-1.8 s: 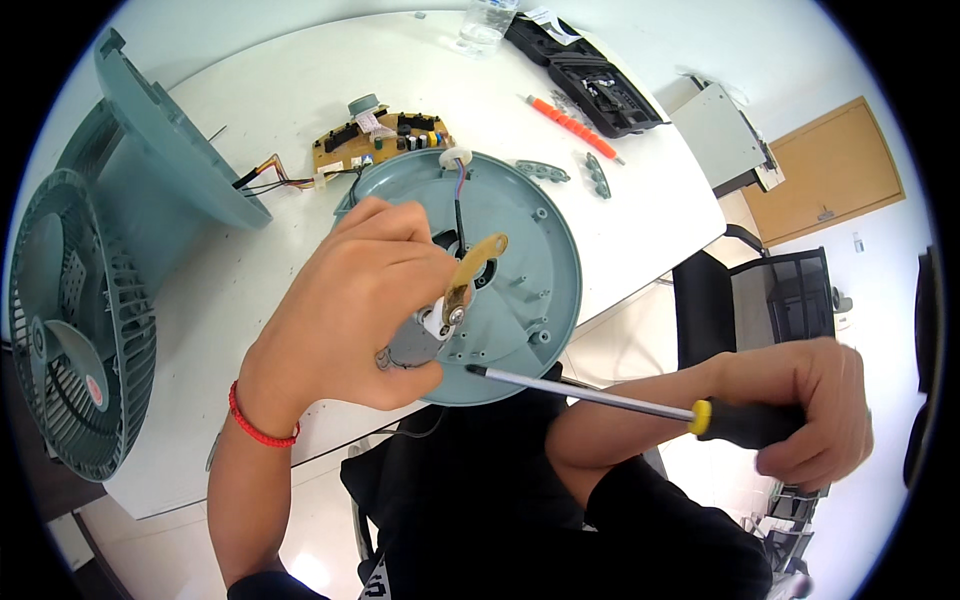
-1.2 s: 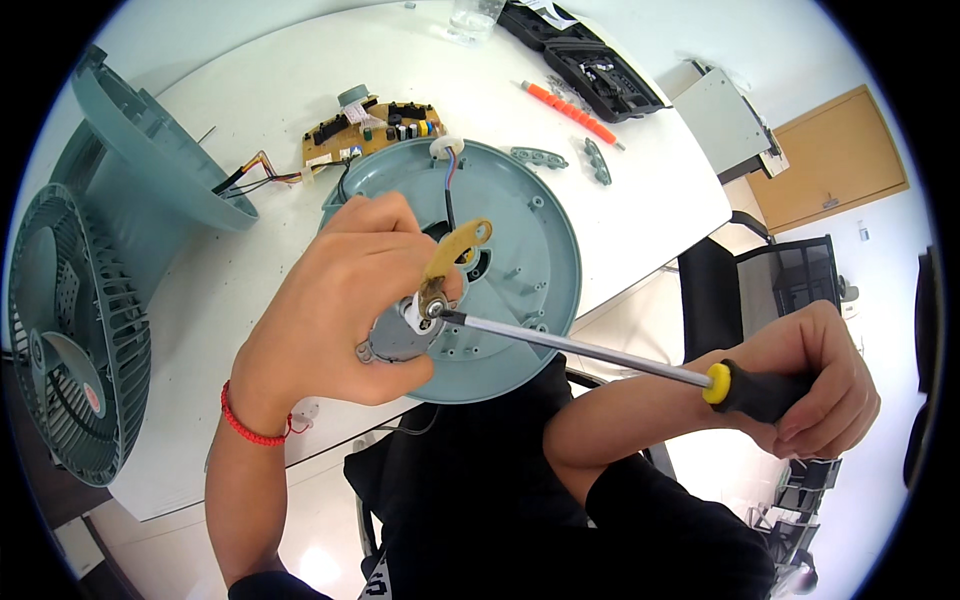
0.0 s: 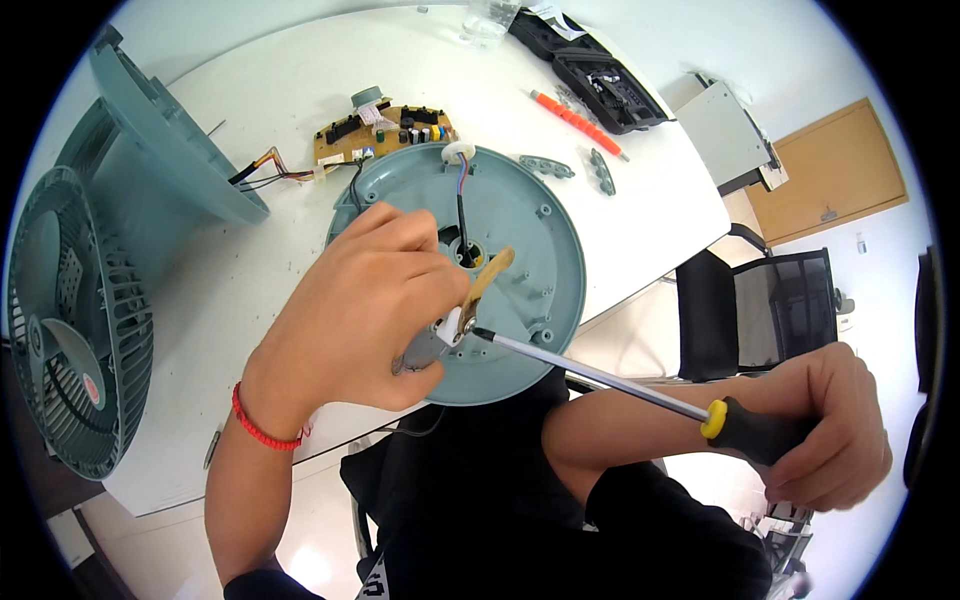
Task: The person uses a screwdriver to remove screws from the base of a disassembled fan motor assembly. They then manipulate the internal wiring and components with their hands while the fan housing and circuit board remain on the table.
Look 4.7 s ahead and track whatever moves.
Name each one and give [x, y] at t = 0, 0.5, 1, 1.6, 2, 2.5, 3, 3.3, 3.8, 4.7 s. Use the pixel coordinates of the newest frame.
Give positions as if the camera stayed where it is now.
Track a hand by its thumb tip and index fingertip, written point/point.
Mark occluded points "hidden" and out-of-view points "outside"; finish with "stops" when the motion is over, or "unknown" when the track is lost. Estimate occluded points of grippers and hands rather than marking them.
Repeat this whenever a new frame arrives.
black and yellow screwdriver: [696, 412] [676, 437] [670, 422] [685, 376] [683, 371] [675, 358] [666, 370] [666, 389] [661, 395] [649, 338]
small silver motor with yellow link arm: [427, 343] [420, 338] [422, 330] [412, 326] [414, 321] [413, 315] [414, 317] [416, 322] [415, 324] [406, 270]
left hand: [420, 357]/[446, 313] [417, 347]/[443, 298] [416, 339]/[439, 292] [410, 337]/[428, 285] [410, 341]/[428, 284] [403, 337]/[417, 282] [401, 339]/[417, 286] [406, 339]/[423, 287] [408, 333]/[429, 285] [428, 314]/[430, 236]
right hand: [874, 501]/[825, 515] [834, 531]/[784, 540] [848, 510]/[797, 511] [854, 448]/[806, 459] [853, 443]/[806, 456] [854, 433]/[802, 442] [839, 453]/[785, 456] [842, 488]/[792, 487] [835, 494]/[787, 496] [838, 429]/[775, 433]

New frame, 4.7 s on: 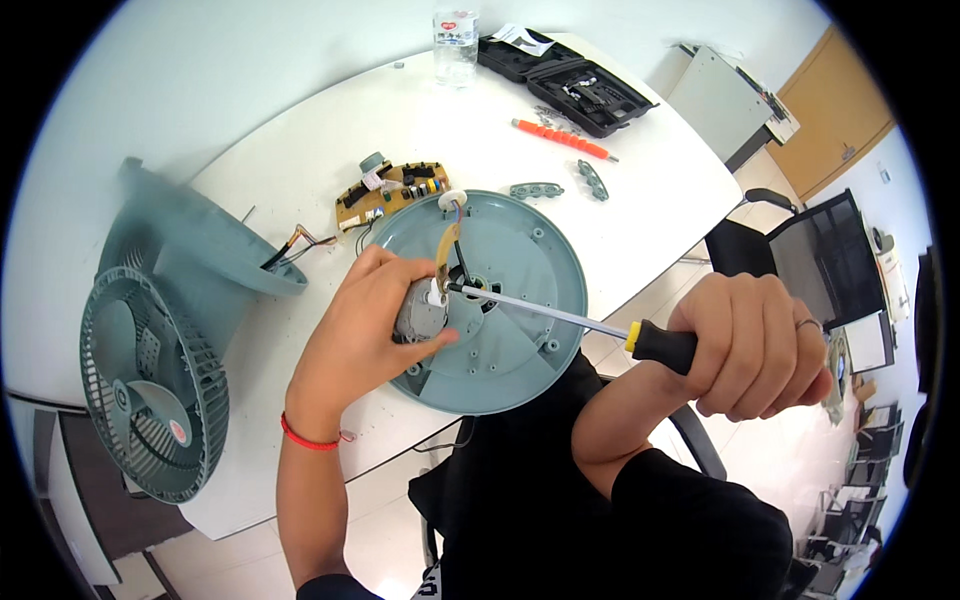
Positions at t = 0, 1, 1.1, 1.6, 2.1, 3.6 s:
black and yellow screwdriver: [622, 333] [628, 351] [633, 357] [620, 348] [618, 361] [594, 337]
small silver motor with yellow link arm: [423, 310] [432, 318] [433, 315] [419, 309] [429, 317] [407, 297]
left hand: [449, 343]/[436, 280] [451, 326]/[434, 276] [448, 322]/[430, 274] [439, 319]/[422, 268] [440, 336]/[435, 282] [417, 310]/[410, 259]
right hand: [840, 390]/[769, 404] [835, 375]/[777, 424] [835, 381]/[778, 430] [837, 446]/[806, 437] [786, 459]/[743, 447] [774, 458]/[772, 440]

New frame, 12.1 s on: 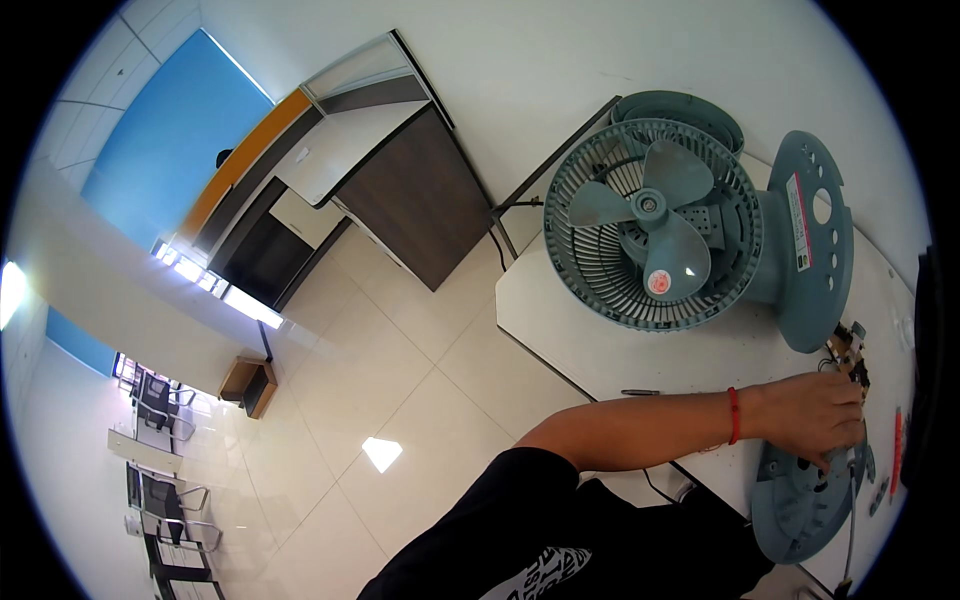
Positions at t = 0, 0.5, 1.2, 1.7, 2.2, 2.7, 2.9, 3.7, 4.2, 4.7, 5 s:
black and yellow screwdriver: hidden hidden [850, 533] [844, 545] [823, 581] [844, 552] [842, 557] hidden outside [788, 567] [788, 568]
small silver motor with yellow link arm: [858, 439] [858, 442] [820, 397] [795, 419] [790, 421] [791, 421] [792, 418] [796, 406] [821, 363] [833, 347] [836, 351]
round gray-green fan base plate: [804, 492] [804, 492] [804, 492] [804, 492] [804, 492] [804, 492] [804, 492] [804, 492] [807, 458] [815, 454] [813, 453]
left hand: [815, 472]/[841, 436] [820, 469]/[846, 429] [812, 415]/[844, 376] [788, 424]/[822, 408] [784, 430]/[818, 415] [787, 430]/[815, 415] [788, 425]/[815, 411] [800, 415]/[823, 394] [825, 398]/[834, 330] [840, 383]/[836, 311] [841, 386]/[838, 315]

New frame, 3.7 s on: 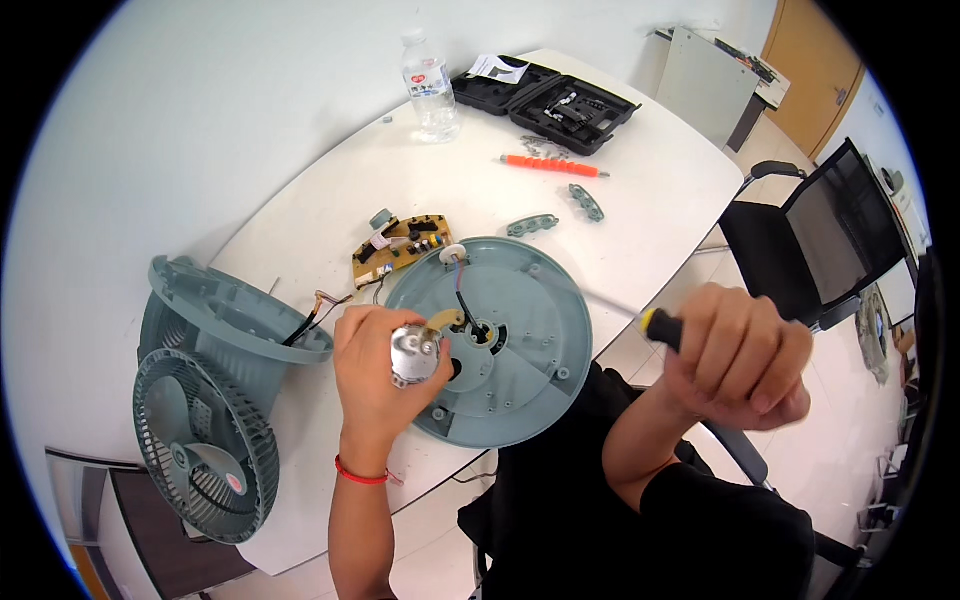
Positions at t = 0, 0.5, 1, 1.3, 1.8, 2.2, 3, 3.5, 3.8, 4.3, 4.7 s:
black and yellow screwdriver: [641, 318] [680, 368] [612, 385] [617, 378] [628, 382] [679, 383] [675, 321] [634, 215] [633, 276] [597, 292] [596, 293]
small silver motor with yellow link arm: [414, 354] [377, 313] [366, 292] [371, 290] [382, 299] [434, 337] [417, 383] [430, 381] [440, 375] [427, 379] [425, 380]
round gray-green fan base plate: [486, 342] [490, 340] [492, 327] [495, 323] [491, 334] stops
left hand: [435, 341]/[414, 317] [419, 317]/[350, 284] [407, 296]/[333, 274] [407, 299]/[340, 269] [401, 302]/[380, 271] [443, 375]/[432, 324] [390, 404]/[433, 377] [399, 405]/[447, 368] [421, 404]/[453, 355] [430, 412]/[454, 372] [446, 413]/[452, 369]
right hand: [798, 399]/[755, 407] [573, 418]/[570, 400] [583, 374]/[584, 372] [587, 370]/[589, 369] [605, 375]/[587, 357] [657, 375]/[640, 362] [648, 310]/[645, 294] [597, 208]/[595, 191] [597, 278]/[582, 243] [573, 298]/[566, 259] [581, 295]/[563, 266]

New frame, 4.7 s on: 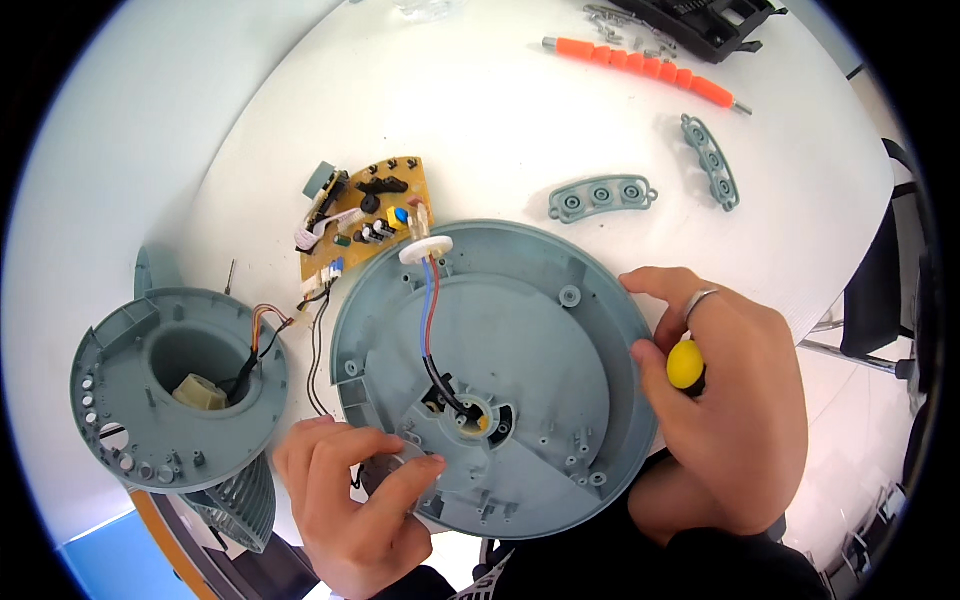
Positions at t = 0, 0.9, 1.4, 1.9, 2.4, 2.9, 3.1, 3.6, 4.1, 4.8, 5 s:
black and yellow screwdriver: [686, 366] [687, 383] [690, 382] [684, 373] [784, 423] [880, 463] [695, 437] [550, 450] [403, 476] [84, 489] [70, 488]
small silver motor with yellow link arm: [390, 474] [402, 472] [403, 471] [404, 461] stops
left hand: [418, 513]/[425, 467] [402, 495]/[386, 453] [388, 480]/[396, 466] [405, 481]/[403, 459] [413, 477]/[424, 446] [421, 464]/[425, 454] [421, 492]/[429, 448] [422, 487]/[436, 458] [422, 483]/[436, 466] [426, 469]/[433, 470] [428, 471]/[437, 469]
right hand: [661, 350]/[644, 294] [659, 366]/[646, 319] [662, 368]/[644, 309] [654, 352]/[650, 302] [732, 380]/[744, 299] unknown

